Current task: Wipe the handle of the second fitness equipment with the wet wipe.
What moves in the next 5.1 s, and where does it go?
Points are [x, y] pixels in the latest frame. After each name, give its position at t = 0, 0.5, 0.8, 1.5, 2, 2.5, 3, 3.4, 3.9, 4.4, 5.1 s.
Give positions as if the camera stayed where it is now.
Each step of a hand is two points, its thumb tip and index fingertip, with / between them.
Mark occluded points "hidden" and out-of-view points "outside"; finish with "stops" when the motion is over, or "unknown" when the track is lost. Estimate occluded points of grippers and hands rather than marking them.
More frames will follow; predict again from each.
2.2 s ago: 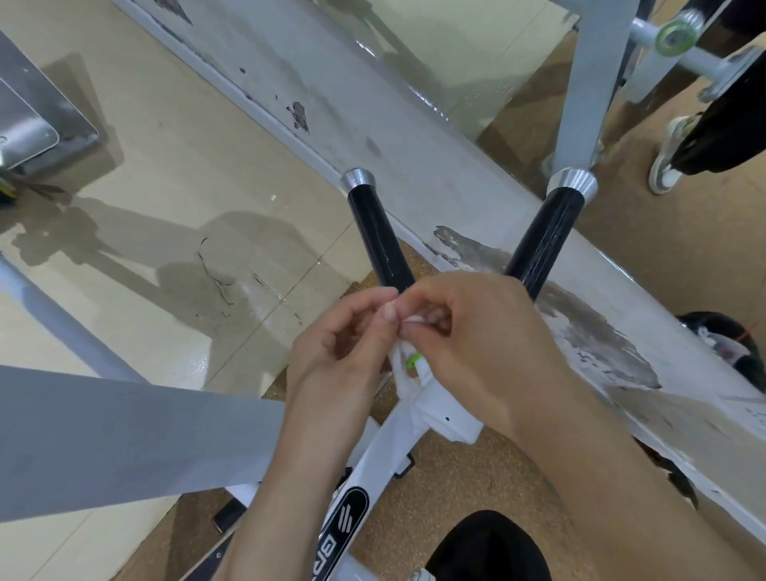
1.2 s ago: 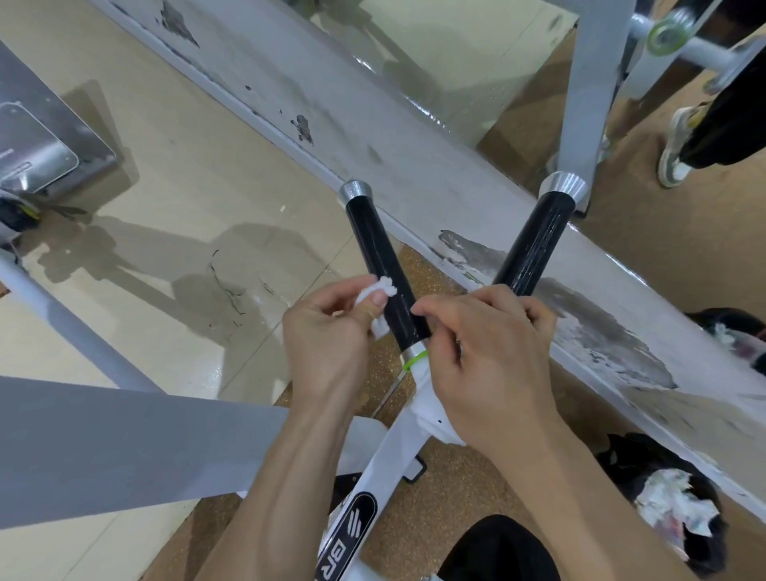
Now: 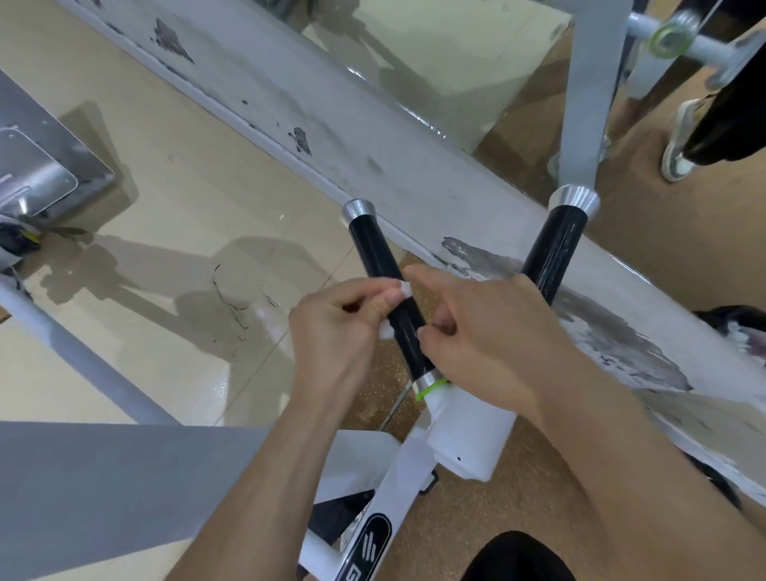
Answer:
white wet wipe: [400, 297] [388, 254] [370, 218] [367, 209] [364, 202] [375, 204] [394, 254] [398, 268] [394, 259] [399, 267] [418, 305]
left hand: [397, 287]/[404, 280] [387, 254]/[393, 249] [364, 209]/[369, 206] [373, 214]/[381, 214] [364, 203]/[364, 178] [354, 227]/[369, 198] [358, 259]/[384, 220] [359, 271]/[388, 225] [373, 278]/[381, 233] [377, 277]/[384, 233] [372, 290]/[385, 246]
right hand: [414, 307]/[392, 260] [399, 275]/[385, 240] [388, 277]/[380, 250] [404, 252]/[390, 228] [358, 202]/[365, 204] [369, 207]/[363, 202] [393, 246]/[392, 252] [399, 256]/[389, 259] [393, 249]/[387, 255] [386, 252]/[392, 258] [412, 295]/[418, 302]

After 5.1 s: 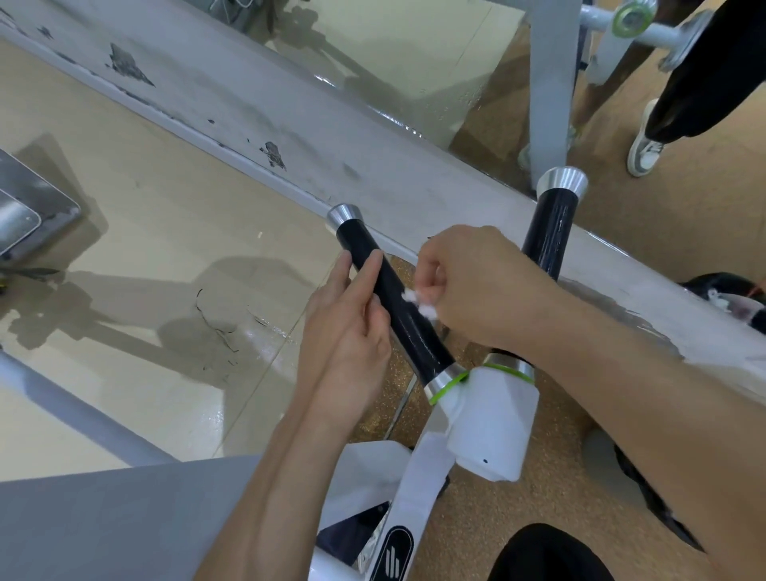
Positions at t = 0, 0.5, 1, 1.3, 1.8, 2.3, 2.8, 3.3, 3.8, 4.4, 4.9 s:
white wet wipe: [420, 304] [443, 365] [451, 373] [411, 377] [386, 339] [385, 325] [374, 300] [367, 292] [341, 243] [342, 247] [487, 248]
left hand: [371, 294]/[378, 248] [402, 358]/[463, 326] [456, 361]/[462, 367] [428, 377]/[427, 376] [386, 334]/[394, 344] [398, 336]/[386, 322] [368, 302]/[368, 297] [376, 303]/[372, 301] [339, 244]/[334, 235] [341, 258]/[340, 248] [460, 241]/[471, 248]
right hand: [413, 295]/[419, 301] [447, 345]/[444, 360] [466, 351]/[463, 354] [457, 348]/[440, 354] [449, 347]/[416, 330] [422, 306]/[405, 291] [421, 297]/[399, 295] [392, 290]/[379, 264] [394, 282]/[377, 257] [393, 280]/[374, 257] [487, 254]/[462, 232]

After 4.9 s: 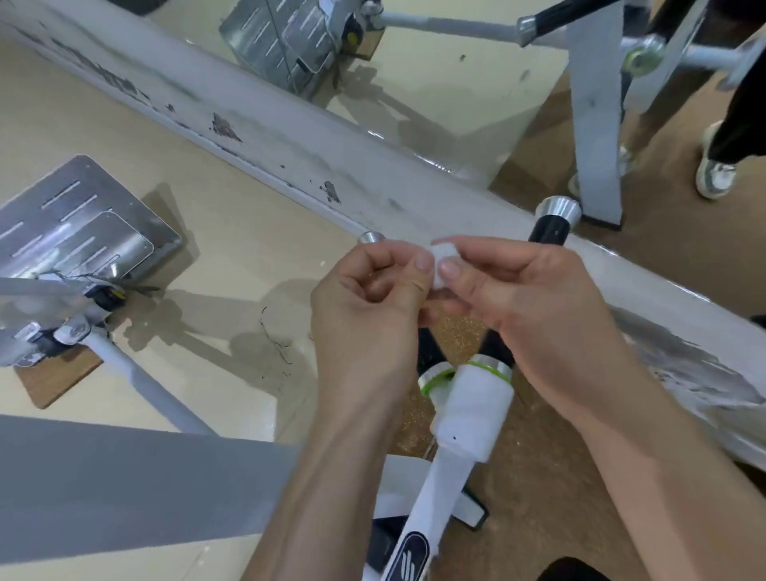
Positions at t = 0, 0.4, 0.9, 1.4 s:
white wet wipe: [443, 261] outside hidden hidden
left hand: [424, 256]/[428, 261] outside unknown
right hand: [440, 265]/[426, 250] outside unknown

